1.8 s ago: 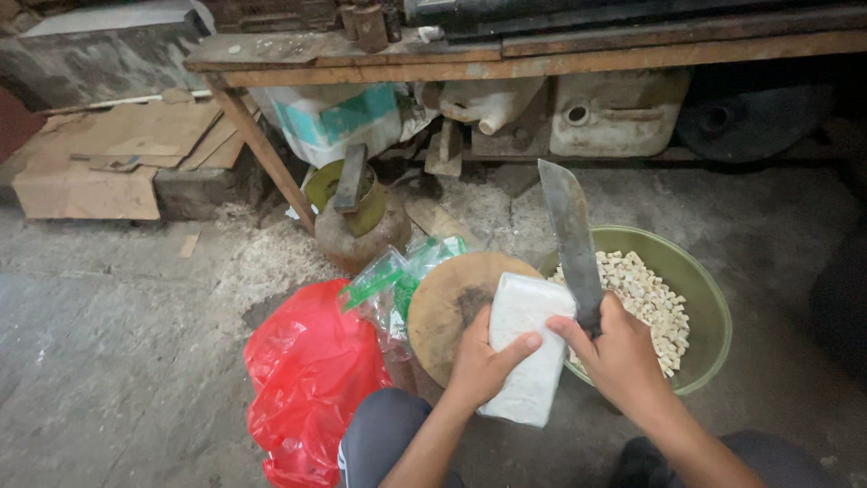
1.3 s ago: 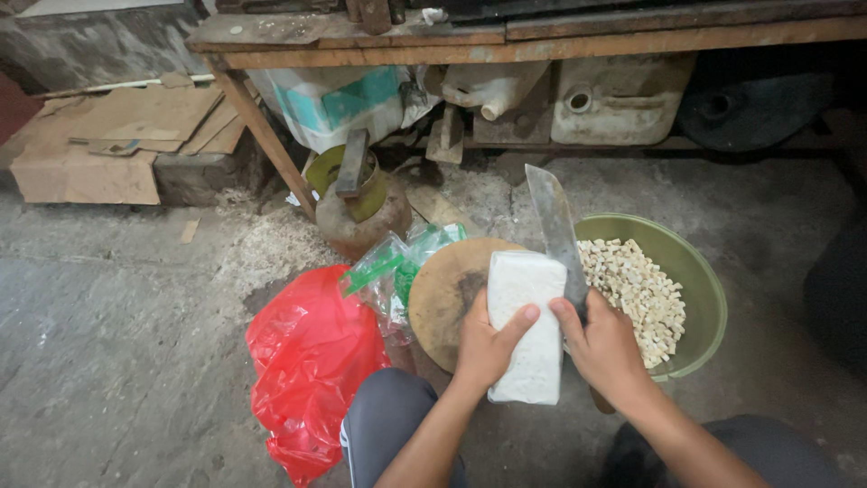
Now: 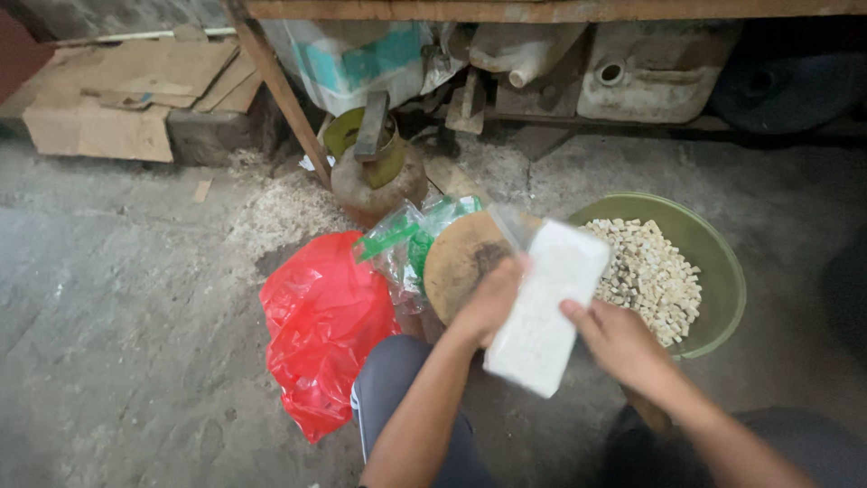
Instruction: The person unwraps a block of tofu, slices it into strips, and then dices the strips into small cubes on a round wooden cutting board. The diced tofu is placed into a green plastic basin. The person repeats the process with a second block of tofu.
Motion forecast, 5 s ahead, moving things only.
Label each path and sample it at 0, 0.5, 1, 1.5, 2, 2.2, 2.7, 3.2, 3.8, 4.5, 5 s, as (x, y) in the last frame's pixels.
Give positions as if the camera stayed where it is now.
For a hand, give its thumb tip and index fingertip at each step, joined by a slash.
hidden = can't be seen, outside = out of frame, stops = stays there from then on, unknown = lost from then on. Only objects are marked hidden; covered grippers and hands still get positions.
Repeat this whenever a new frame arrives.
white tofu block: (547, 308) (577, 246) (566, 231) (545, 235) (536, 247) (524, 243) (370, 206) (422, 221) (493, 243) (465, 243) (535, 289)
large knife with wooden handle: (580, 325) (602, 278) (568, 302) (534, 313) (536, 314) (531, 311) (541, 290) (519, 266) (544, 296) stops
clear plastic wrapper with green label: (547, 308) (574, 248) (564, 228) (547, 236) (539, 247) (527, 243) (375, 211) (430, 222) (504, 233) (536, 258) (617, 250)
left hand: (524, 254)/(538, 266) (552, 270)/(551, 250) (545, 261)/(541, 243) (519, 251)/(524, 235) (520, 204)/(574, 227) (505, 211)/(552, 220) (333, 212)/(384, 161) (382, 222)/(429, 188) (449, 224)/(512, 212) (430, 222)/(465, 215) (539, 264)/(521, 234)
right hand: (565, 305)/(575, 327) (570, 274)/(575, 285) (545, 303)/(552, 308) (536, 333)/(554, 345) (549, 295)/(551, 332) (543, 302)/(540, 332) (576, 316)/(577, 337) (532, 293)/(542, 278) (522, 179)/(532, 178) (568, 345)/(563, 330) (698, 207)/(706, 210)

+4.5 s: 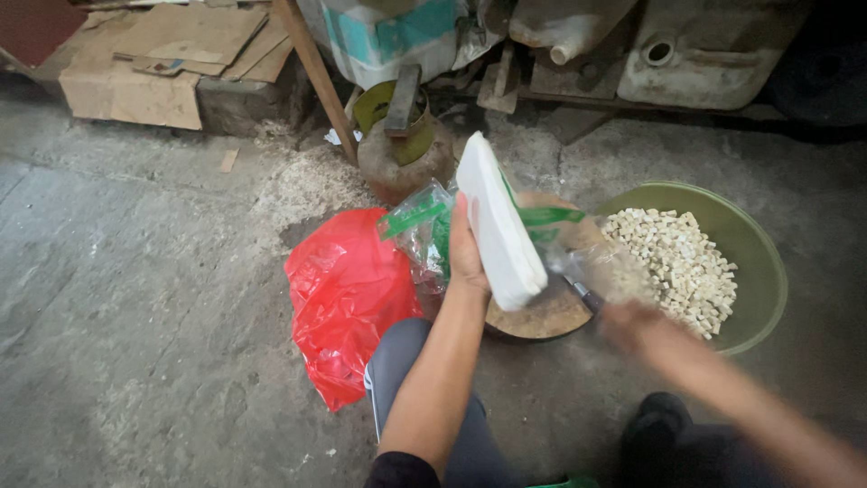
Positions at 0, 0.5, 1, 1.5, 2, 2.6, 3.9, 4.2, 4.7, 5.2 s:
white tofu block: (499, 224) (567, 276) (534, 286) (515, 282) (515, 282) (512, 279) (537, 265) (532, 264) stops
large knife with wooden handle: (576, 285) (576, 285) (576, 285) (576, 285) (566, 266) (582, 272) (592, 298) (595, 294) (561, 274) (557, 269)
clear plastic wrapper with green label: (569, 244) (657, 241) outside (669, 294) (445, 189) (420, 221) stops
left hand: (464, 200)/(499, 195) (573, 251)/(554, 219) (548, 276)/(543, 260) (656, 323)/(644, 247) (412, 172)/(394, 148) (496, 253)/(465, 270) (524, 283)/(517, 280) (524, 292)/(497, 246) (531, 309)/(510, 229) (532, 310)/(510, 229)
right hand: (596, 335)/(592, 319) (754, 199)/(763, 204) outside (723, 235)/(708, 242) (594, 314)/(599, 302) (599, 321)/(605, 288) (591, 329)/(595, 306) (592, 328)/(603, 312) (559, 313)/(573, 305) (558, 315)/(573, 310)

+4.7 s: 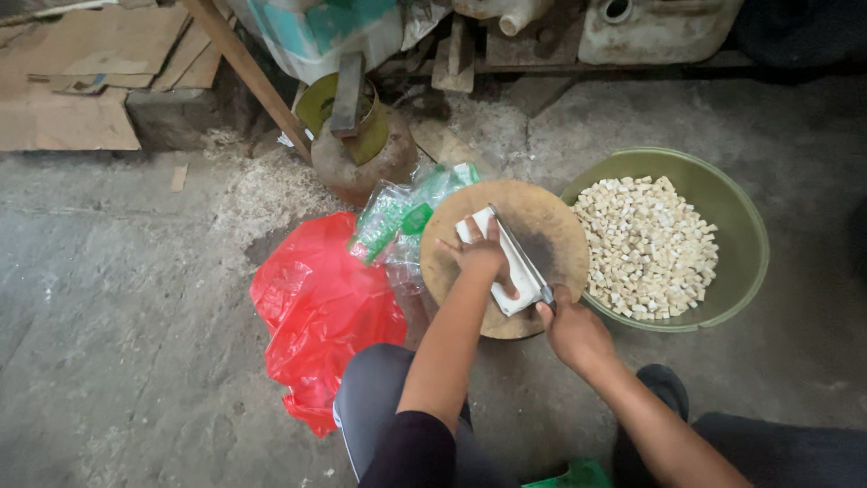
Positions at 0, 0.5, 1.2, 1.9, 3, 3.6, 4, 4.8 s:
large knife with wooden handle: (534, 274) (532, 272) (559, 325) (533, 277) (597, 365) (520, 280) (526, 284) (526, 292)
left hand: (514, 301)/(484, 218) (514, 302)/(484, 218) (511, 303)/(505, 226) (516, 301)/(479, 218) (519, 304)/(484, 222) (518, 309)/(482, 224) (517, 308)/(487, 218) (512, 307)/(473, 226)
right hand: (541, 304)/(556, 293) (541, 306)/(556, 298) (590, 385)/(604, 370) (539, 303)/(554, 290) (621, 430)/(637, 410) (530, 316)/(545, 305) (535, 319)/(548, 307) (536, 325)/(548, 310)

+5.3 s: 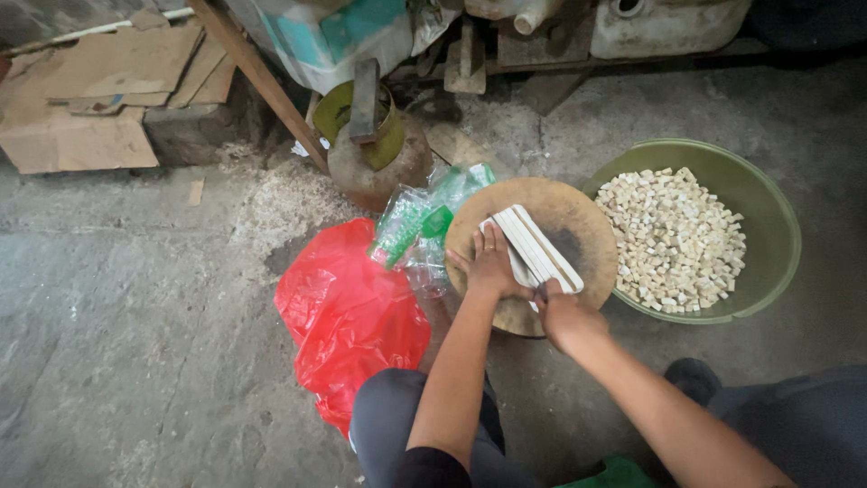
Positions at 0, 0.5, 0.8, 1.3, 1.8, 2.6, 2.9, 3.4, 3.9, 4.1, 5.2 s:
large knife with wooden handle: (531, 275) (616, 387) (598, 307) (538, 285) (537, 280) (564, 317) (597, 362) (735, 319) (723, 302) (704, 309) (588, 242)
left hand: (534, 305)/(492, 225) (538, 307)/(508, 227) (541, 305)/(494, 229) (540, 304)/(494, 231) (541, 304)/(492, 232) (537, 303)/(492, 230) (536, 305)/(490, 229) (559, 249)/(491, 220) (553, 244)/(494, 208) (560, 254)/(498, 206) (567, 287)/(540, 225)
right hand: (536, 300)/(552, 297) (640, 449)/(648, 432) (622, 364)/(635, 350) (551, 317)/(565, 308) (552, 317)/(565, 310) (587, 361)/(602, 355) (626, 416)/(638, 406) (753, 402)/(756, 389) (739, 382)/(746, 371) (712, 378)/(728, 361) (610, 284)/(608, 260)

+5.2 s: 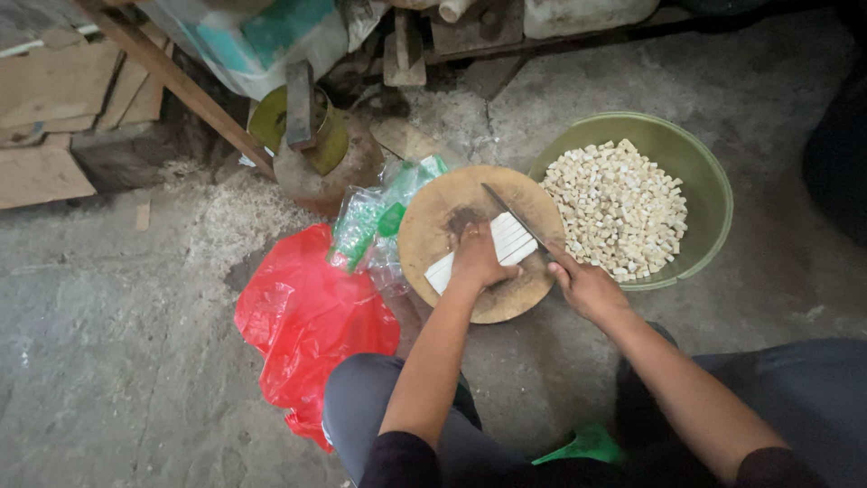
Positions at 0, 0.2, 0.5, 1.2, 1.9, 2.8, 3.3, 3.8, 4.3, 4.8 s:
large knife with wooden handle: (528, 230) (527, 230) (520, 228) (518, 231) (522, 233) (515, 235) (549, 222) (516, 245) (505, 232) (516, 247)
left hand: (514, 276)/(483, 218) (518, 260)/(500, 219) (515, 263)/(507, 227) (513, 265)/(509, 231) (509, 266)/(505, 235) (509, 267)/(505, 233) (507, 269)/(500, 239) stops
right hand: (551, 269)/(549, 246) (550, 267)/(549, 244) (545, 266)/(539, 241) (545, 279)/(538, 247) (544, 265)/(540, 242) (539, 283)/(532, 251) (566, 253)/(565, 229) (541, 290)/(536, 259) (526, 274)/(522, 246) (541, 289)/(534, 257)

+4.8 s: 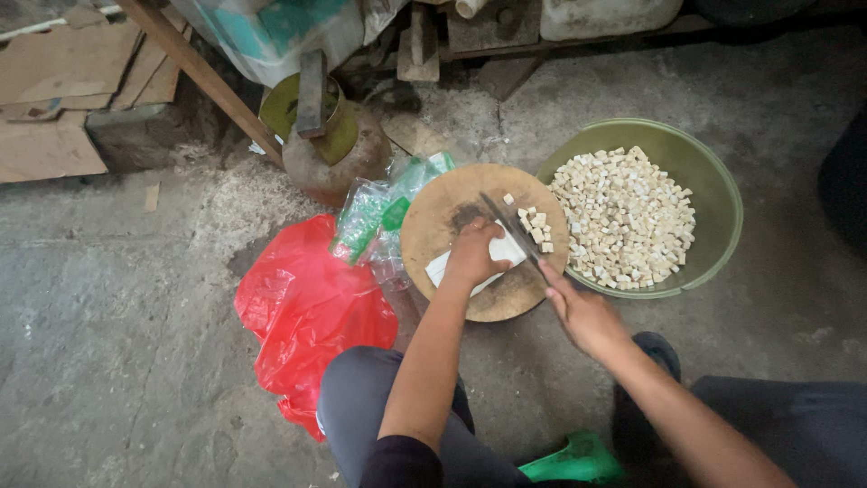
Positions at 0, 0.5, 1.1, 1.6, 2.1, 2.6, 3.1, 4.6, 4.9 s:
large knife with wooden handle: (523, 244) (513, 239) (513, 251) (508, 241) (513, 252) (506, 247) (590, 215) (508, 251) (501, 258)
left hand: (508, 267)/(502, 235) (510, 266)/(501, 234) (505, 274)/(498, 243) (505, 271)/(498, 237) (502, 277)/(496, 240) (501, 273)/(494, 238) (499, 282)/(493, 240) (495, 282)/(485, 245) (495, 282)/(484, 246)
right hand: (546, 287)/(541, 255) (531, 279)/(529, 249) (539, 298)/(535, 267) (527, 275)/(525, 247) (534, 297)/(532, 265) (523, 287)/(521, 255) (596, 254)/(604, 233) (529, 291)/(528, 262) (524, 311)/(522, 277)

